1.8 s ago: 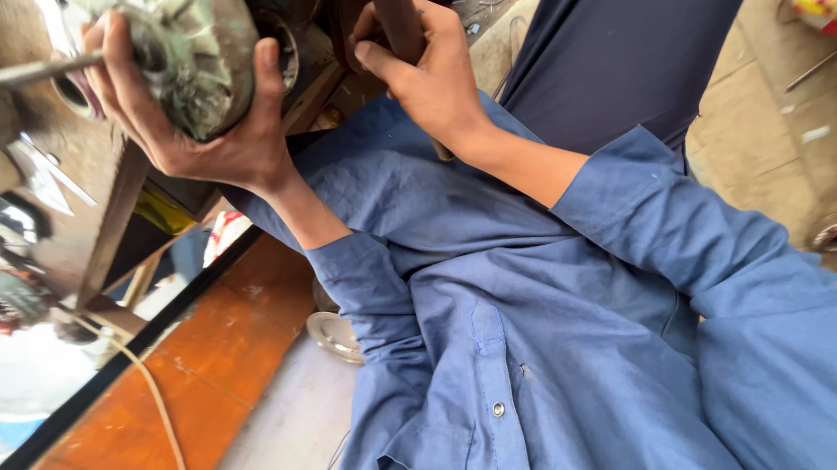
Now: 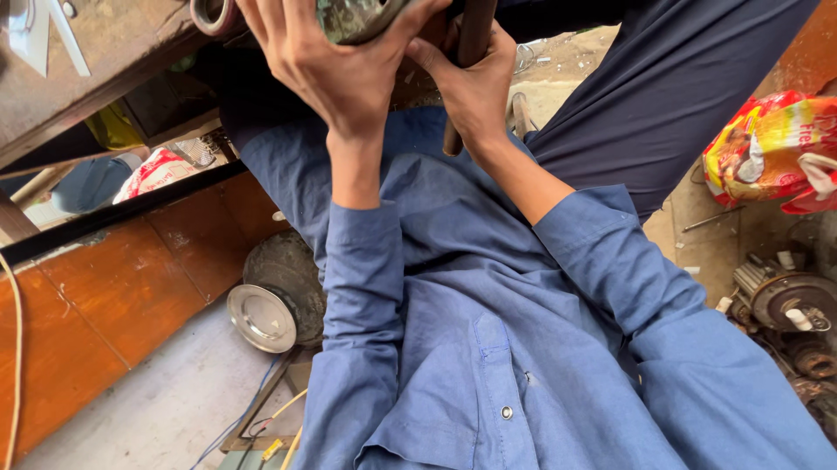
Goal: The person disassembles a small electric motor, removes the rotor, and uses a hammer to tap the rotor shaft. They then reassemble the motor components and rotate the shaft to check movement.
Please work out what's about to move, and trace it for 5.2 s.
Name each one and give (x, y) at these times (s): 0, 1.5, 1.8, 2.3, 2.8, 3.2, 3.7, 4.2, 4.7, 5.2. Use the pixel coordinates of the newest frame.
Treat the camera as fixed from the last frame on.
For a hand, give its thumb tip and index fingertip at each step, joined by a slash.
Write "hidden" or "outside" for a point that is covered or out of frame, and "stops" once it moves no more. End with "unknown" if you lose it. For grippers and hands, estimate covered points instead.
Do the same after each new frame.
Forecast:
green electric motor with shaft: (364, 16) outside outside outside outside outside outside outside outside (315, 6)
wooden-handled hammer: (473, 46) (465, 49) (457, 52) (457, 48) (460, 50) (460, 52) (456, 54) (455, 53) (514, 93) outside
left hand: (432, 2)/outside (369, 72)/outside (366, 68)/outside (359, 63)/outside (356, 69)/outside (320, 52)/outside (369, 85)/outside (369, 77)/outside (333, 66)/outside (340, 73)/outside
right hand: (413, 42)/(442, 44) (422, 37)/(426, 32) (405, 50)/(417, 49) (406, 45)/(418, 51) (412, 43)/(420, 49) (414, 46)/(420, 49) (406, 48)/(414, 50) (413, 45)/(418, 42) (478, 68)/(488, 70) (421, 6)/outside

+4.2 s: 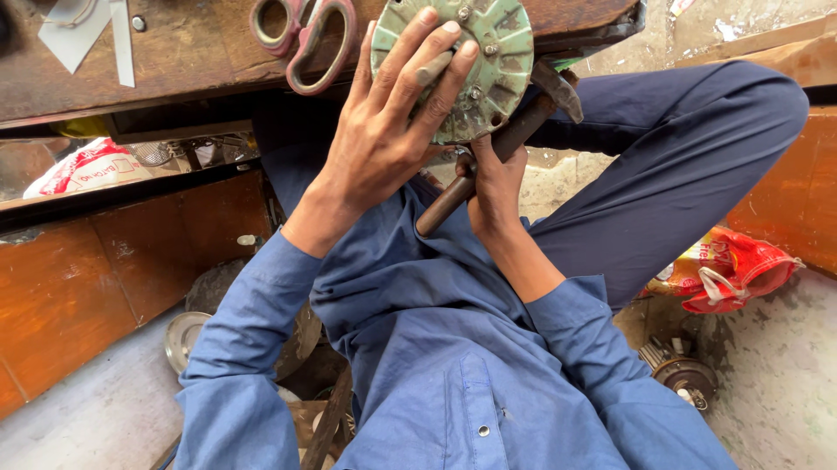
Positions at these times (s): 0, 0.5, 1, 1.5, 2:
green electric motor with shaft: (452, 65) (441, 72) (444, 81) (436, 77) (437, 73)
wooden-handled hammer: (507, 138) (570, 180) (669, 40) outside outside
left hand: (456, 140)/(469, 54) (431, 124)/(461, 63) (435, 131)/(464, 73) (433, 125)/(460, 67) (435, 122)/(460, 65)
right hand: (478, 124)/(478, 122) (549, 156)/(549, 159) (635, 124)/(681, 68) (638, 53)/(659, 10) (597, 58)/(626, 15)

